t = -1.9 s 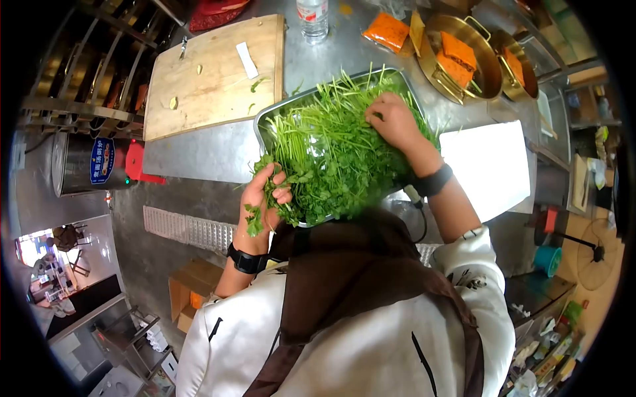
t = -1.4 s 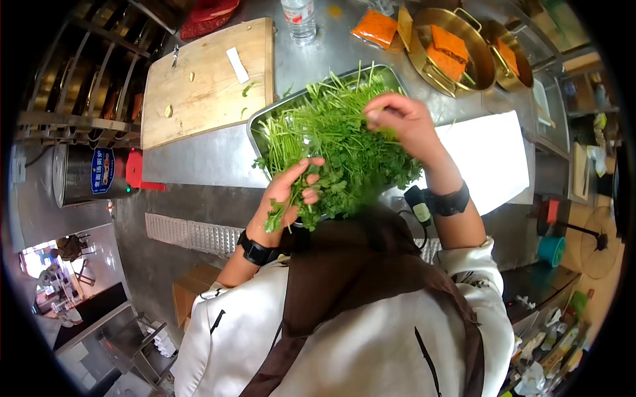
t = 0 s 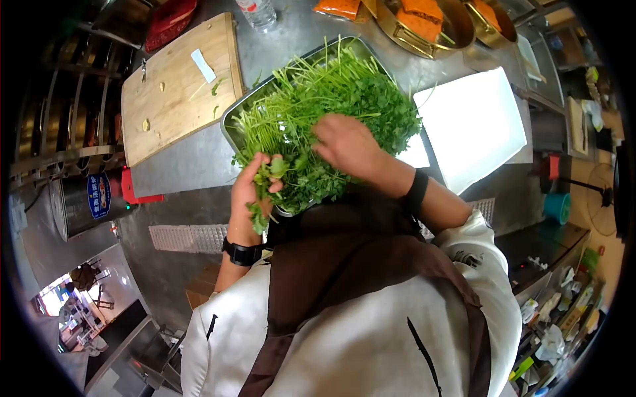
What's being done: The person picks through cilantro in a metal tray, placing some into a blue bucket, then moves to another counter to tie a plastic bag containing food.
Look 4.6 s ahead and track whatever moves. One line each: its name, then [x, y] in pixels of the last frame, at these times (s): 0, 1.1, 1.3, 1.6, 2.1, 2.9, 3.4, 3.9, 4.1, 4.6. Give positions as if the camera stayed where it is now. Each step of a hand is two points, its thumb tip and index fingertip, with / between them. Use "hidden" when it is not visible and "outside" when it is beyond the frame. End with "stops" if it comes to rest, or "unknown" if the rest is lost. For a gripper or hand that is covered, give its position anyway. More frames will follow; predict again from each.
small bunch of cilantro sprigs: [266, 184] [245, 200] [242, 204] [242, 205] [244, 202] [253, 202] [286, 200] [264, 204] [264, 206] [260, 207]
large pile of cilantro: [328, 119] [317, 131] [307, 132] [304, 138] [310, 136] [300, 138] stops
left hand: [257, 150]/[264, 157] [234, 168]/[242, 172] [230, 172]/[239, 175] [230, 174]/[238, 177] [234, 172]/[242, 176] [245, 170]/[254, 175] [287, 164]/[301, 163] [262, 172]/[272, 172] [261, 172]/[271, 172] [255, 175]/[264, 175]
right hand: [317, 145]/[317, 130] [321, 141]/[327, 133] [308, 139]/[318, 132] [306, 126]/[314, 129] [358, 105]/[357, 96] [356, 103]/[350, 104] [321, 164]/[322, 166] [328, 120]/[323, 110] [324, 125]/[328, 121] [349, 105]/[352, 105]

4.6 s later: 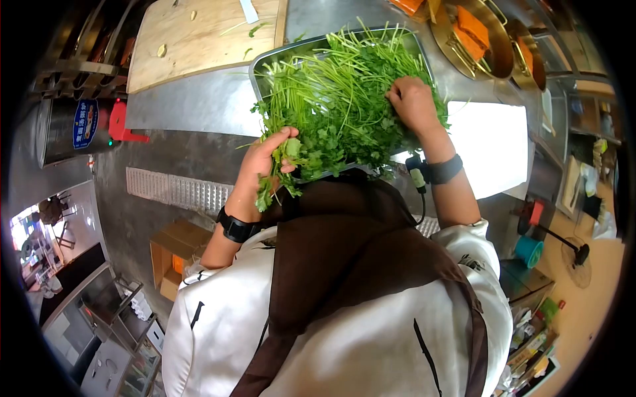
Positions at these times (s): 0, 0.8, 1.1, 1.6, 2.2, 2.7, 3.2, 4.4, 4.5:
small bunch of cilantro sprigs: [279, 164] [285, 163] [290, 159] [300, 160] [264, 158] [263, 157] [240, 145] [242, 158] [240, 155]
large pile of cilantro: [348, 104] [348, 105] [350, 104] [363, 96] [351, 103] [359, 105] [353, 110] [358, 107] [359, 105]
left hand: [284, 127]/[294, 130] [294, 125]/[302, 130] [299, 123]/[308, 127] [308, 120]/[325, 125] [265, 124]/[270, 120] [265, 125]/[270, 121] [239, 108]/[246, 106] [241, 125]/[246, 123] [239, 123]/[245, 120]
right hand: [393, 90]/[395, 91] [411, 102]/[400, 82] [393, 94]/[386, 89] [339, 136]/[330, 123] [362, 121]/[363, 112] [335, 153]/[331, 120] [403, 136]/[405, 120] [385, 115]/[386, 99] [387, 114]/[387, 99]

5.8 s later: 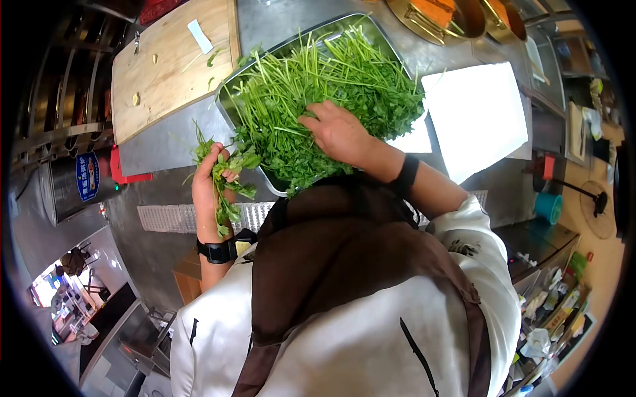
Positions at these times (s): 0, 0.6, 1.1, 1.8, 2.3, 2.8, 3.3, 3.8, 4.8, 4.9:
small bunch of cilantro sprigs: [224, 174] [222, 174] [224, 175] [232, 167] [227, 169] [220, 176] [193, 175] [219, 122] [233, 203] [224, 204]
large pile of cilantro: [323, 107] [313, 114] [309, 110] [312, 106] [336, 102] [335, 103] [316, 100] [322, 98] stops
left hand: [214, 145]/[220, 143] [213, 145]/[216, 144] [215, 146]/[220, 145] [221, 136]/[229, 134] [216, 140]/[220, 138] [208, 148]/[216, 143] [179, 148]/[184, 142] [204, 88]/[226, 83] [203, 170]/[212, 160] [190, 173]/[202, 171]
right hand: [319, 133]/[305, 117] [375, 90]/[392, 74] [324, 115]/[315, 97] [313, 147]/[301, 115] [379, 85]/[372, 75] [380, 81]/[372, 70] [335, 114]/[321, 82] [357, 145]/[366, 118] [476, 240]/[482, 229] [478, 238]/[484, 227]

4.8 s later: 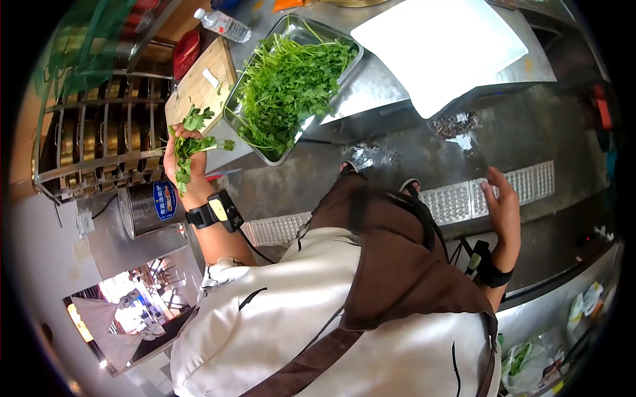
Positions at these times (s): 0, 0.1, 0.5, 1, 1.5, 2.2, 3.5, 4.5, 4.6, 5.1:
small bunch of cilantro sprigs: [189, 149] [190, 153] [226, 159] [289, 144] [275, 165] [245, 175] [234, 183] [223, 187] [225, 186] [243, 177]
large pile of cilantro: [288, 89] [288, 89] [288, 89] [288, 89] [288, 89] [288, 89] [279, 99] stops
left hand: [170, 132]/[172, 126] [170, 137]/[172, 134] [215, 125]/[221, 130] [271, 116]/[279, 120] [260, 141]/[262, 146] [239, 153]/[241, 156] [225, 163]/[232, 161] [213, 167]/[220, 164] [216, 165]/[223, 163] [235, 149]/[246, 143]
right hand: [487, 183]/[493, 167] [489, 180]/[494, 164] [485, 174]/[490, 159] [438, 133]/[436, 114] [432, 140]/[429, 123] [305, 125]/[297, 115] [248, 82]/[251, 82] [244, 98]/[243, 95] [252, 115]/[253, 112] [252, 128]/[252, 130]

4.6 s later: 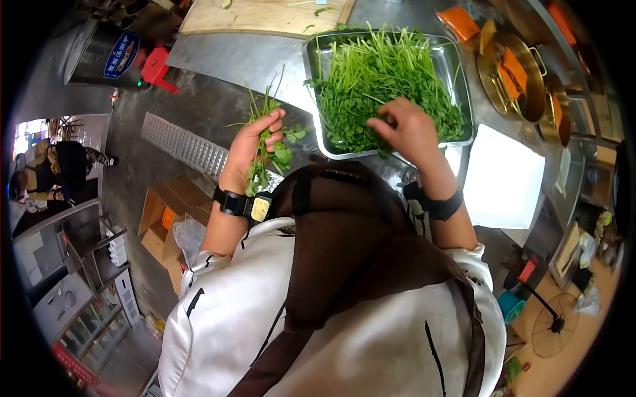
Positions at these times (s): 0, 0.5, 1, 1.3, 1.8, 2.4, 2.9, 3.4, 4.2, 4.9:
small bunch of cilantro sprigs: [266, 145] [301, 155] [319, 163] [290, 152] [283, 154] [281, 137] [284, 114] [269, 105] [290, 103] [316, 118]
left hand: [276, 111]/[283, 113] [323, 120]/[333, 119] [345, 137]/[336, 145] [302, 117]/[305, 130] [293, 114]/[297, 126] [290, 94]/[295, 104] [292, 75]/[295, 84] [277, 71]/[279, 79] [303, 80]/[317, 82] [341, 102]/[348, 101]
right hand: [382, 114]/[385, 111] [365, 122]/[359, 120] [350, 137]/[350, 128] [407, 108]/[406, 97] [408, 74]/[403, 69] [426, 63]/[420, 56] [430, 60]/[425, 61] [417, 55]/[414, 55] [331, 59]/[328, 58] [339, 79]/[353, 72]

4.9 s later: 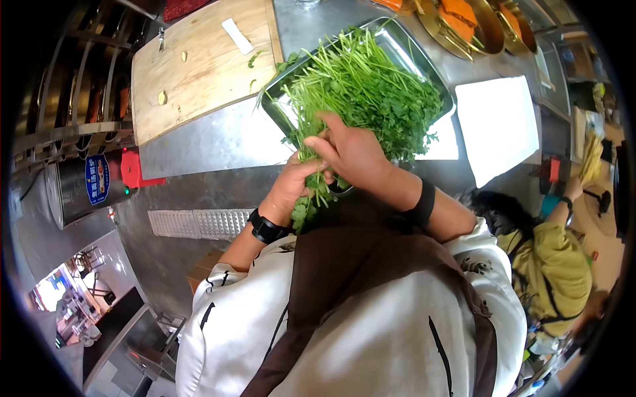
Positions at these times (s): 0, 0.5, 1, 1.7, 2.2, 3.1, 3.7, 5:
small bunch of cilantro sprigs: [312, 184] [315, 192] [320, 182] [387, 167] [388, 159] [349, 147] [358, 170] [315, 197]
left hand: [325, 157]/[330, 150] [316, 150]/[332, 149] [299, 144]/[327, 144] [411, 132]/[409, 121] [402, 117]/[402, 121] [352, 100]/[354, 108] [366, 125]/[366, 121] [316, 161]/[321, 161]
right hand: [313, 141]/[321, 122] [327, 179]/[324, 139] [399, 142]/[398, 137] [439, 114]/[430, 110] [399, 142]/[395, 131] [412, 111]/[411, 101] [386, 133]/[385, 127] [388, 146]/[390, 139]

